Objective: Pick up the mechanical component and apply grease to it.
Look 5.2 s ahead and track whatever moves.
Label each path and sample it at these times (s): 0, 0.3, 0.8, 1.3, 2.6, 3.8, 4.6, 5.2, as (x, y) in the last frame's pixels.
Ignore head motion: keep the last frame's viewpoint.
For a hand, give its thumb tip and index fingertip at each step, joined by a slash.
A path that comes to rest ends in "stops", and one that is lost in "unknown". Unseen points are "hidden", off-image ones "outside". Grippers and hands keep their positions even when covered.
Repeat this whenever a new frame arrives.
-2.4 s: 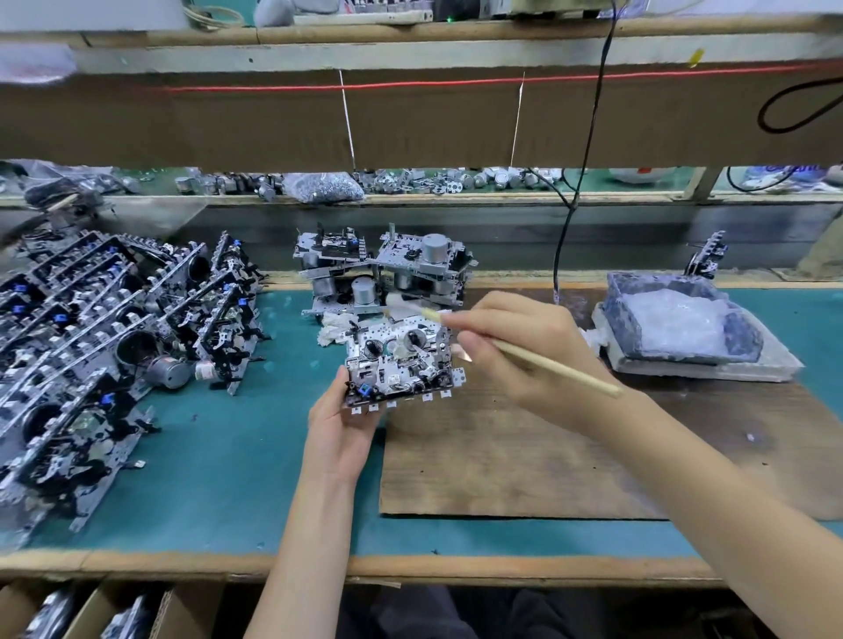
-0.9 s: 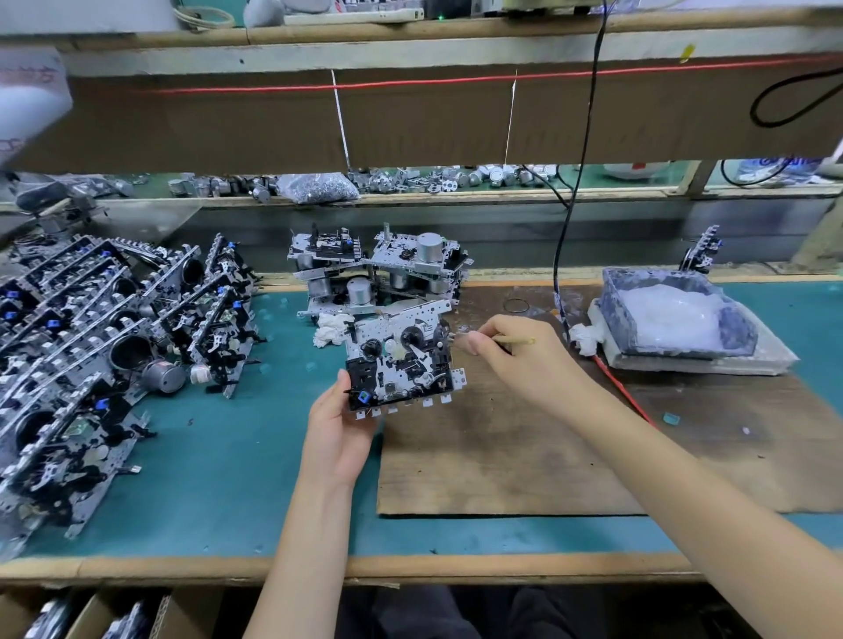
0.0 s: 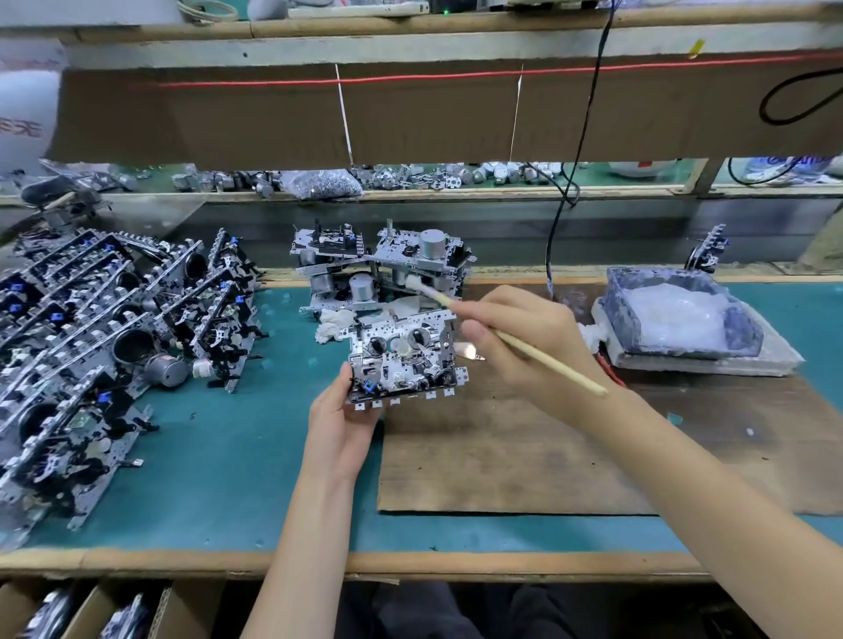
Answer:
metal cassette mechanism: (404, 358) (399, 362) (399, 362) (400, 360) (398, 360) (403, 359) (409, 336) hidden
wooden grease brush: (507, 337) (481, 381) (474, 377) (474, 378) (476, 383) (635, 390) (609, 384) (609, 384)
left hand: (351, 361)/(375, 354) (350, 363)/(369, 357) (350, 361)/(369, 358) (351, 360)/(373, 356) (352, 361)/(374, 361) (348, 361)/(371, 363) (372, 365)/(394, 356) unknown
right hand: (466, 318)/(451, 302) (438, 366)/(428, 361) (438, 364)/(429, 363) (439, 360)/(430, 359) (450, 372)/(434, 369) (570, 347)/(555, 343) (387, 371)/(379, 360) unknown

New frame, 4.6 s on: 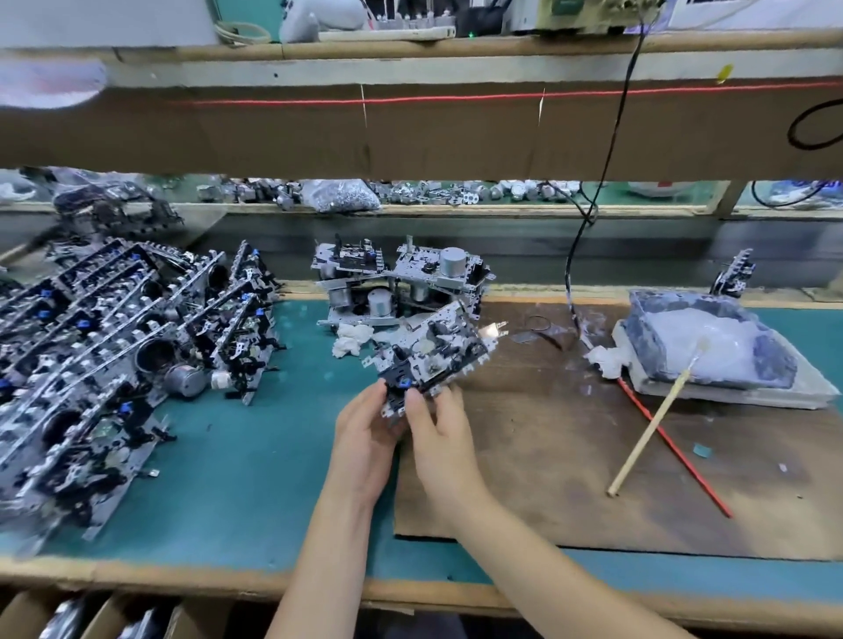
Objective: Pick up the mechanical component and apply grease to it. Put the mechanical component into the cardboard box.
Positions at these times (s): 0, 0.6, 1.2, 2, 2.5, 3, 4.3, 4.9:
metal cassette mechanism: (428, 356) hidden hidden hidden hidden (418, 360) (437, 379) (413, 370)
black power cable with plug: (569, 264) (569, 264) (569, 264) (569, 264) (569, 264) (569, 264) (543, 258) (599, 258)

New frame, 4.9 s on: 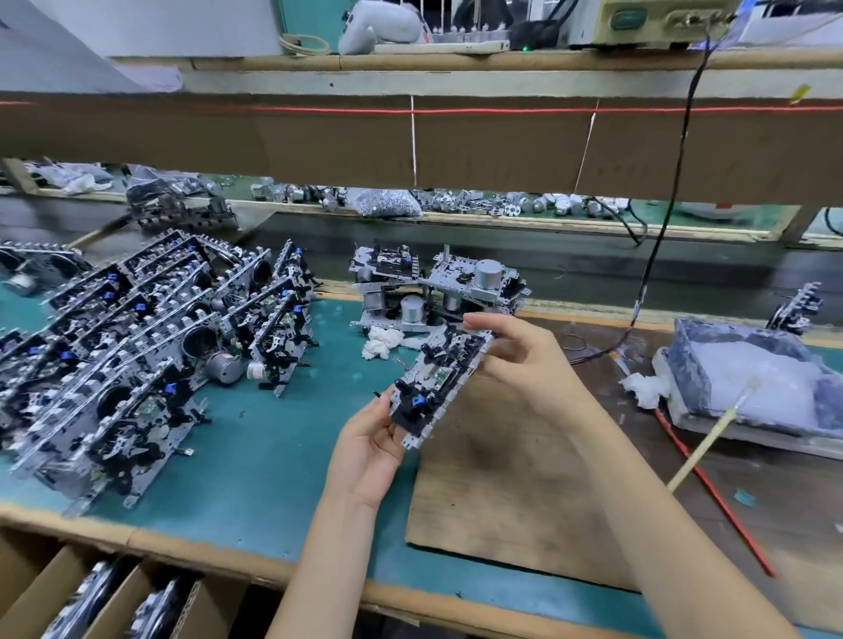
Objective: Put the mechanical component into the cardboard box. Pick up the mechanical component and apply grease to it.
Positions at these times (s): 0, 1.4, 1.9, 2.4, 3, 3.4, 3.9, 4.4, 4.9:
metal cassette mechanism: (439, 379) outside outside outside outside hidden hidden hidden hidden
metal cassette mechanism: (142, 437) (142, 437) (142, 437) (168, 430) (198, 422) (344, 341) (417, 366) (418, 373) (416, 373)
black power cable with plug: (645, 283) (645, 283) (645, 283) (645, 283) (645, 283) (645, 283) (645, 283) (642, 279) (624, 284)
left hand: (392, 396)/(413, 390) outside outside (103, 387)/(109, 377) (159, 388)/(167, 388) (305, 341)/(314, 326) (370, 364)/(389, 363) (379, 395)/(402, 391) (379, 396)/(400, 384)
right hand: (479, 359)/(462, 314) outside outside (143, 393)/(145, 405) (314, 353)/(311, 366) (386, 329)/(363, 330) (447, 317)/(441, 329) (500, 343)/(509, 344) (476, 371)/(488, 385)

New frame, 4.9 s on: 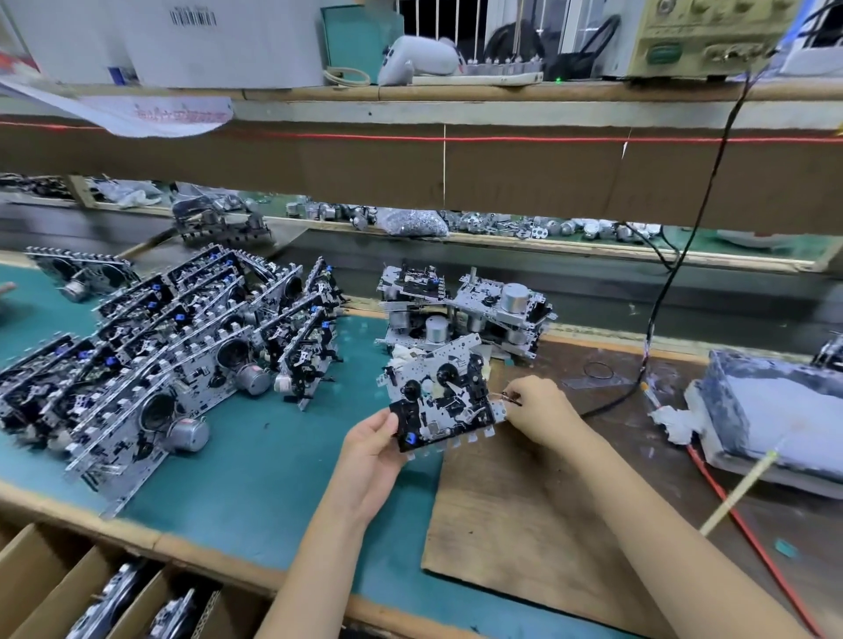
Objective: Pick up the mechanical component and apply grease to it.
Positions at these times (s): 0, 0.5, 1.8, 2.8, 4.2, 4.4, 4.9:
metal cassette mechanism: (439, 394) (437, 400) (448, 407) (447, 405) (457, 411) stops
wooden grease brush: (738, 494) (738, 494) (738, 494) (730, 516) (549, 419) (535, 417) (530, 412)
left hand: (400, 415)/(422, 404) (395, 416)/(417, 406) (400, 417)/(429, 412) (403, 416)/(428, 412) (410, 416)/(436, 414) stops
right hand: (499, 395)/(510, 410) (497, 366)/(519, 399) (459, 398)/(471, 325) (651, 442)/(678, 452) (514, 403)/(502, 402) (507, 404)/(496, 402) (503, 401)/(492, 401)

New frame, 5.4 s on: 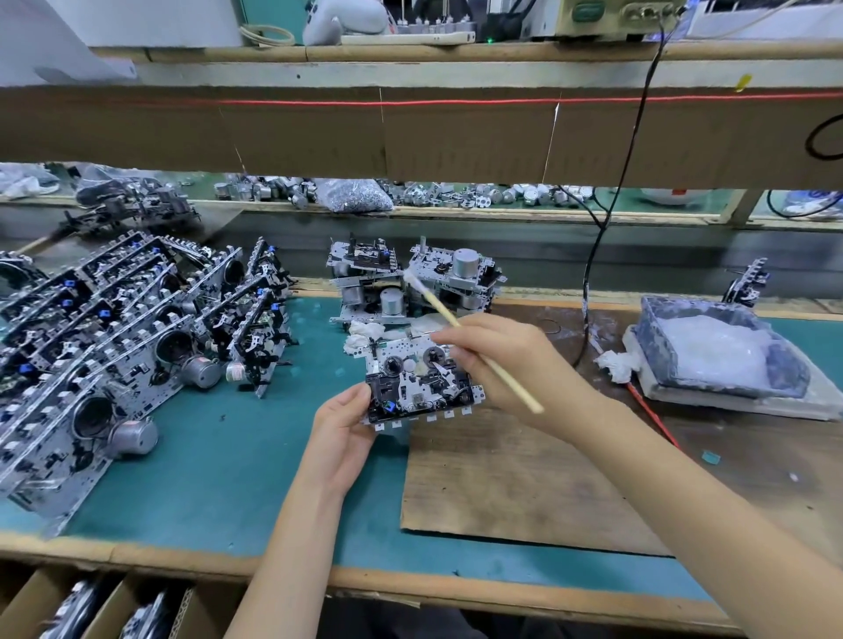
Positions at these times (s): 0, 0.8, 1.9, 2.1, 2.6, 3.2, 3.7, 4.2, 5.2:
metal cassette mechanism: (419, 379) (400, 370) (396, 371) (395, 370) (395, 370) (396, 370) (404, 370) (406, 371) (394, 350)
wooden grease brush: (474, 343) (472, 363) (469, 383) (468, 388) (462, 386) (464, 382) (577, 350) (653, 410) (645, 415)
left hand: (374, 390)/(397, 382) (362, 387)/(382, 377) (359, 389)/(382, 376) (359, 386)/(382, 376) (359, 386)/(381, 378) (360, 385)/(383, 377) (358, 385)/(385, 382) (359, 386)/(386, 388) (355, 381)/(377, 366)
right hand: (446, 348)/(431, 329) (438, 352)/(421, 334) (441, 373)/(430, 361) (446, 382)/(437, 377) (445, 381)/(434, 377) (447, 377)/(437, 373) (551, 345)/(559, 337) (639, 424)/(640, 406) (369, 384)/(365, 373)

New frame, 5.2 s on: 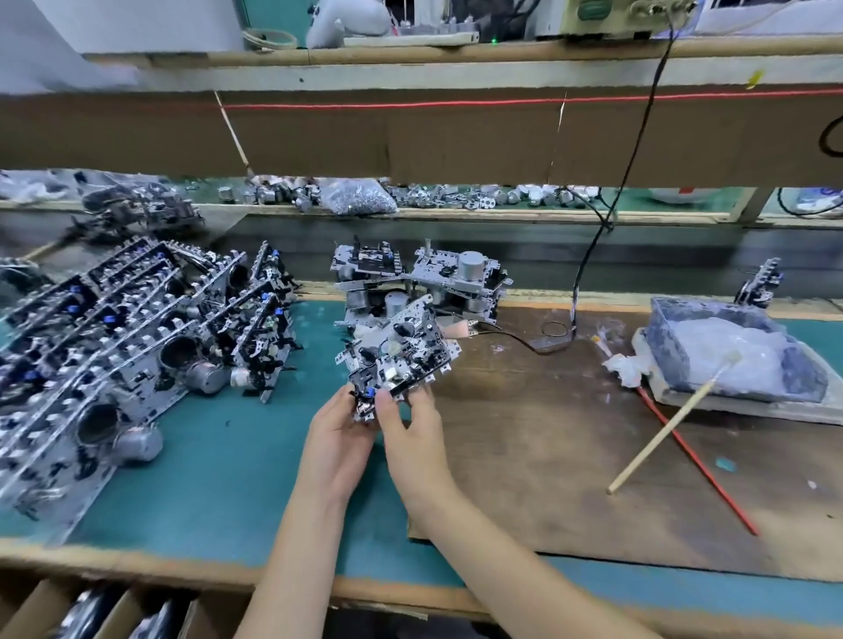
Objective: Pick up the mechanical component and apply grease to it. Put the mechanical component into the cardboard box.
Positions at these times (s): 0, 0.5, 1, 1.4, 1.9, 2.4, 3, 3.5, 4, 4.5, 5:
metal cassette mechanism: (399, 356) (413, 344) hidden hidden hidden hidden (423, 373) (421, 373) (440, 395) (331, 373) outside

